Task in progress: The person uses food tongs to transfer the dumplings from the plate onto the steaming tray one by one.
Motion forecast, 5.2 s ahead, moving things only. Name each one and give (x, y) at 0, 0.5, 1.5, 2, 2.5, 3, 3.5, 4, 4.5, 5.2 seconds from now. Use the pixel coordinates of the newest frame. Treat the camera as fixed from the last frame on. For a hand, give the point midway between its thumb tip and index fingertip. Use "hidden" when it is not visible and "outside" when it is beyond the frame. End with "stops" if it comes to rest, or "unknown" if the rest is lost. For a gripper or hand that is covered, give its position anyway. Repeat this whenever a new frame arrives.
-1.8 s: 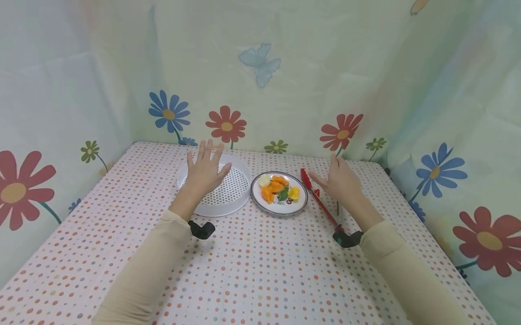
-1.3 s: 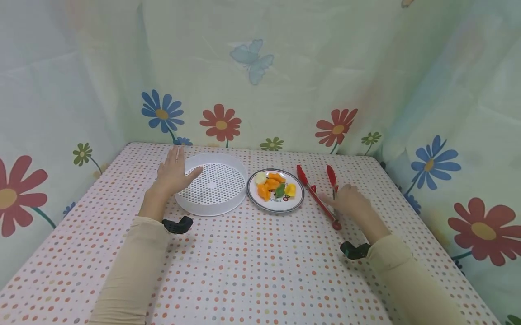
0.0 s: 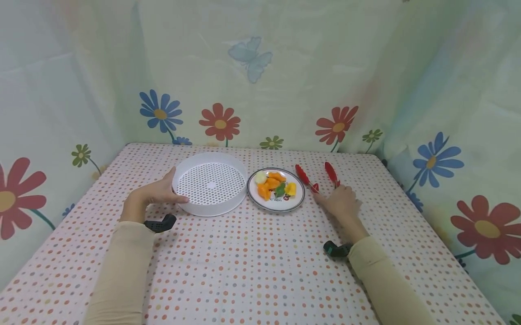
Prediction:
red-tipped metal tongs: (321, 186) (318, 170) (319, 190) (318, 191) (318, 190) (320, 184) (296, 171) (246, 177) (217, 179) (213, 181)
yellow dumpling: (291, 189) (291, 189) (291, 189) (291, 189) (291, 187) (293, 181) (266, 166) (222, 174) (196, 178) (194, 179)
right hand: (340, 194) (339, 180) (346, 191) (342, 194) (342, 193) (343, 189) (318, 177) (269, 181) (240, 185) (236, 187)

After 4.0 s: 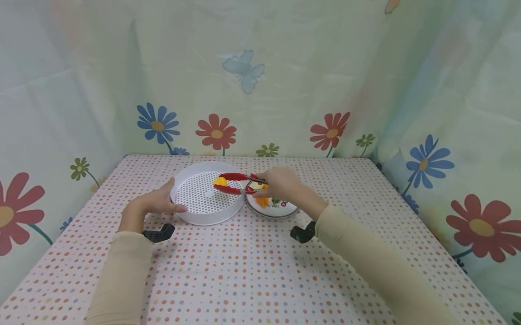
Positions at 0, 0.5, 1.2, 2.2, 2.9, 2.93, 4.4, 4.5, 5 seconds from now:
red-tipped metal tongs: (243, 184) (215, 187) (211, 188) (222, 183) (261, 172) (263, 172) (315, 196) (313, 196) (297, 199)
yellow dumpling: (220, 181) (193, 186) (192, 188) (199, 186) stops
right hand: (266, 187) (237, 192) (234, 194) (244, 185) (284, 178) (287, 178) (338, 200) (337, 202) (322, 210)

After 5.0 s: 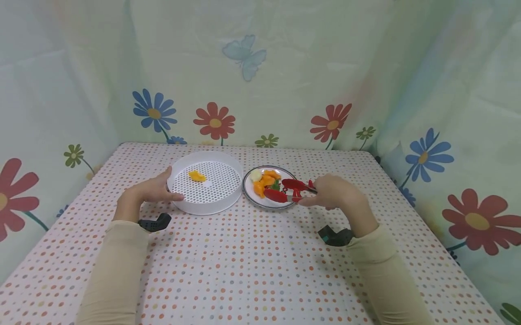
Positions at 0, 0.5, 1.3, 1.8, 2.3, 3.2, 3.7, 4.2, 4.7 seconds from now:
red-tipped metal tongs: (296, 191) (298, 192) (300, 191) (305, 190) (302, 176) (245, 170) (228, 173) stops
green dumpling: (276, 186) (276, 186) (278, 187) (280, 186) (275, 166) (223, 161) (209, 167) (210, 168) (210, 171)
right hand: (320, 203) (324, 204) (326, 201) (329, 200) (324, 183) (268, 179) (251, 181) stops

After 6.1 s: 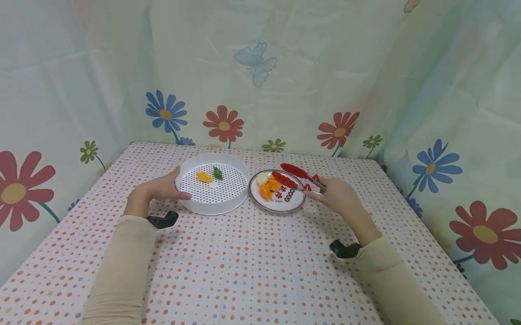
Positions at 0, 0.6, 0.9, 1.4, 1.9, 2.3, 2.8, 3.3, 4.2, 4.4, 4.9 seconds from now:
red-tipped metal tongs: (302, 181) (310, 184) (308, 183) (303, 183) (302, 184) (302, 185) (306, 186) (303, 179) (241, 182) (234, 183) (224, 184)
orange dumpling: (273, 178) (273, 178) (273, 178) (273, 178) (275, 176) (276, 177) (278, 178) (275, 170) (213, 181) (208, 185) (199, 186)
right hand: (324, 187) (332, 190) (329, 189) (325, 189) (323, 189) (323, 191) (327, 192) (324, 186) (263, 188) (255, 189) (247, 189)

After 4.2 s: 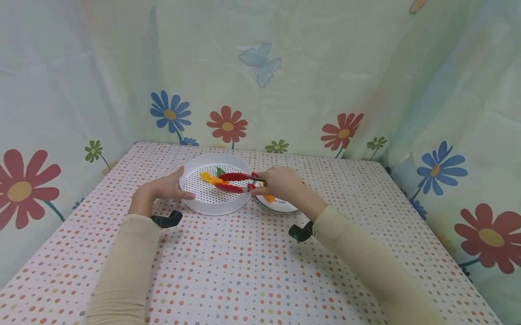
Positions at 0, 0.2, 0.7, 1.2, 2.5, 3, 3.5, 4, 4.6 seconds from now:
red-tipped metal tongs: (244, 182) (238, 184) (227, 185) (224, 184) (288, 182) (297, 192) (296, 195) (299, 197) (300, 196)
orange dumpling: (217, 181) (212, 185) (203, 186) stops
right hand: (266, 189) (259, 189) (250, 190) (246, 190) (310, 188) (320, 200) (319, 202) (322, 203) (323, 205)

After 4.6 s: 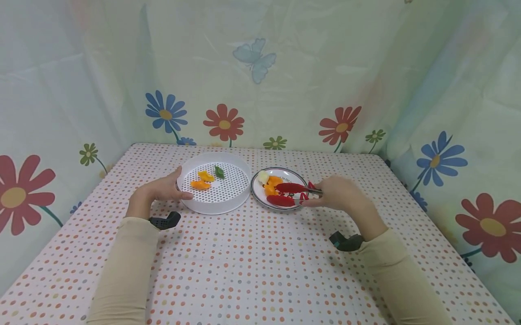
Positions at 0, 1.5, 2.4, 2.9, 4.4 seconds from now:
red-tipped metal tongs: (299, 193) (288, 179) (238, 182) (236, 183) (288, 169)
orange dumpling: (270, 190) (259, 174) (215, 182) (214, 182) (218, 186)
right hand: (322, 201) (311, 184) (261, 188) (260, 188) (309, 174)

